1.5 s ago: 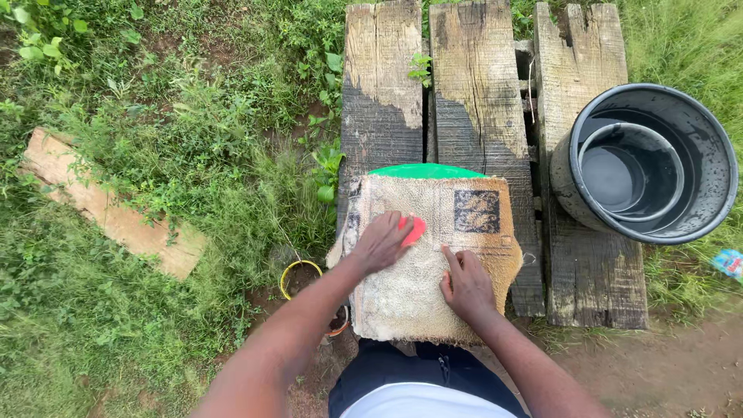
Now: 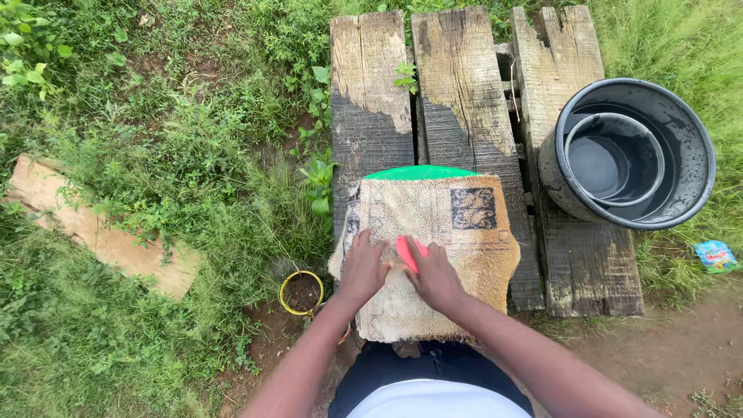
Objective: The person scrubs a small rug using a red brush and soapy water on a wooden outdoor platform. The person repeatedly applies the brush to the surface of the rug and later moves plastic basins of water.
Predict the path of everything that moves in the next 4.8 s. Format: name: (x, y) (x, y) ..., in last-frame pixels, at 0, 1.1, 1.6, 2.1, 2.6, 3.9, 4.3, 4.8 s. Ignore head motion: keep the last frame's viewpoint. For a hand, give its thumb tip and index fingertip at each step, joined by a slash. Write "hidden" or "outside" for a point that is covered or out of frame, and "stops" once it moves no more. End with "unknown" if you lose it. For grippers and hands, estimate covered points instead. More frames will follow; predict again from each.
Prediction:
red scrub brush: (410, 253) (410, 241) (419, 222) (458, 198) (403, 211) (453, 244) (437, 283) (430, 309)
left hand: (389, 269)/(385, 245) (385, 290)/(376, 226) (385, 291)/(375, 231) (385, 289)/(375, 233) (388, 288)/(376, 230) (388, 287)/(375, 230) (387, 285)/(374, 230) (387, 327)/(372, 295)
right hand: (404, 268)/(411, 234) (406, 255)/(414, 219) (419, 238)/(420, 208) (442, 207)/(469, 186) (402, 217)/(414, 191) (438, 256)/(454, 227) (431, 295)/(438, 263) (438, 321)/(430, 289)

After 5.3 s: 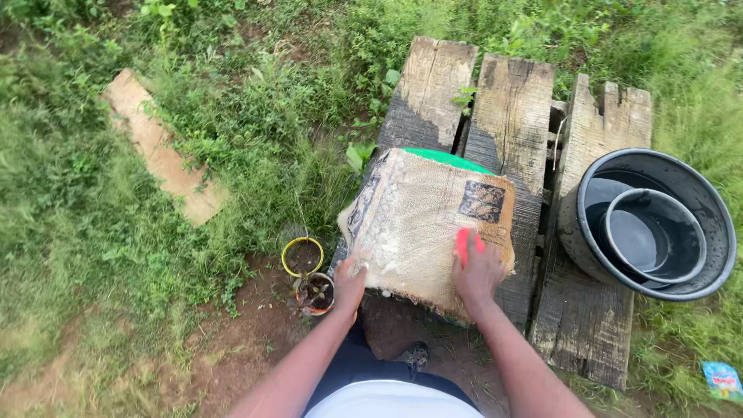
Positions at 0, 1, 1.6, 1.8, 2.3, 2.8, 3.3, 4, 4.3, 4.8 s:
red scrub brush: (468, 245) (440, 235) (406, 238) (460, 223) (399, 216) (439, 165) (479, 152) (487, 134) (476, 160) (465, 213)
small beige patterned rug: (430, 231) (425, 224) (414, 213) (414, 213) (420, 216) (423, 218) (422, 223) (426, 214) (425, 217) (426, 208)
left hand: (366, 268)/(353, 260) (365, 260)/(372, 237) (352, 254)/(364, 245) (351, 254)/(364, 247) (365, 252)/(370, 243) (369, 255)/(371, 245) (343, 260)/(342, 269) (354, 247)/(356, 239) (360, 253)/(349, 253) (364, 258)/(367, 237)
right hand: (449, 259)/(463, 233) (429, 248)/(439, 221) (407, 249)/(413, 222) (440, 228)/(458, 208) (398, 231)/(399, 206) (433, 179)/(441, 154) (467, 169)/(490, 137) (478, 145)/(498, 118) (472, 174)/(486, 139) (450, 231)/(468, 204)

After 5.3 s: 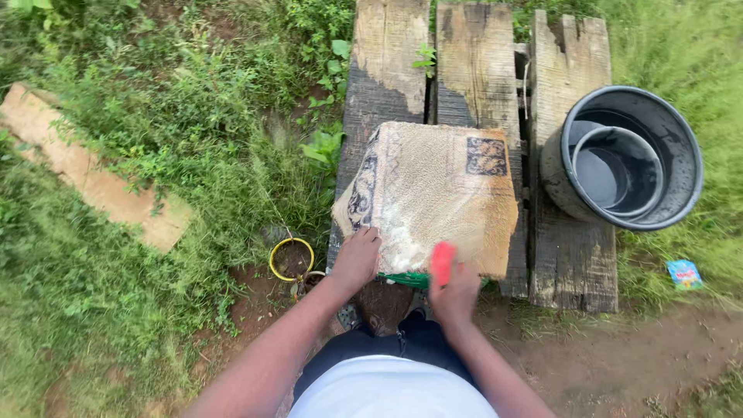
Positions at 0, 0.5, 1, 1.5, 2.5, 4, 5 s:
red scrub brush: (442, 262) (438, 277) (456, 268) (403, 259) (410, 237) (372, 231) (422, 194)
left hand: (374, 258)/(376, 248) (371, 255)/(370, 253) (365, 255)/(368, 253) (362, 256)/(376, 245) (363, 260)/(370, 248) (354, 273)/(362, 264) (354, 277)/(359, 272)
right hand: (435, 272)/(457, 249) (430, 287)/(452, 263) (440, 270)/(472, 261) (401, 277)/(415, 242) (418, 244)/(422, 212) (381, 232)/(371, 202) (416, 206)/(428, 176)

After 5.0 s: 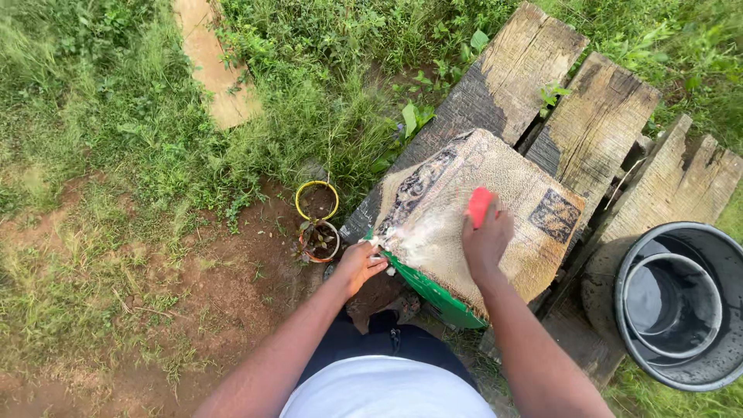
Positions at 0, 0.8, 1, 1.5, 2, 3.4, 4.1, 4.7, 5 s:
red scrub brush: (479, 207) (485, 281) (416, 261) (456, 287) (418, 255) (528, 219) (541, 174) (492, 199) (482, 196)
small beige patterned rug: (476, 218) (480, 215) (472, 217) (461, 217) (471, 221) (474, 214) (482, 214) (486, 212) (491, 211)
left hand: (371, 243)/(377, 242) (390, 225)/(396, 207) (393, 228)/(400, 213) (384, 224)/(393, 214) (368, 222)/(375, 214) (447, 245)/(454, 220) (455, 262)/(462, 213) (458, 262)/(447, 209) (464, 262)/(451, 213)
right hand: (467, 214)/(496, 194) (468, 279)/(503, 283) (408, 269)/(439, 255) (434, 280)/(467, 283) (406, 260)/(440, 253) (516, 231)/(542, 211) (527, 196)/(541, 168) (491, 214)/(494, 183) (482, 207)/(487, 178)

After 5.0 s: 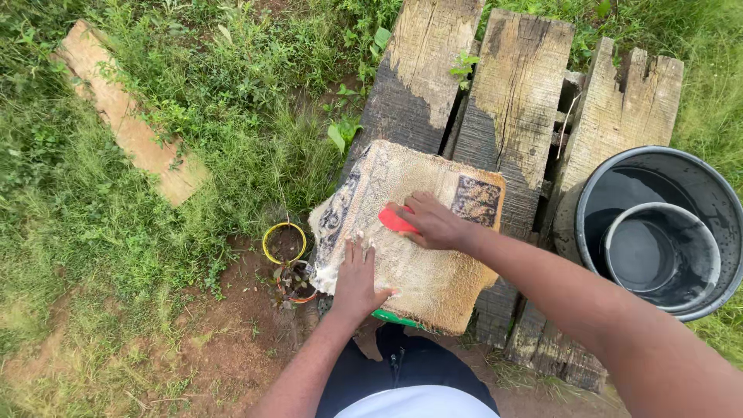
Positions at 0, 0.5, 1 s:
red scrub brush: (397, 219) (400, 161) (363, 186)
left hand: (396, 294)/(370, 247) (378, 290)/(363, 246) (350, 293)/(345, 261)
right hand: (401, 229)/(396, 199) (395, 189)/(398, 163) (366, 208)/(363, 180)

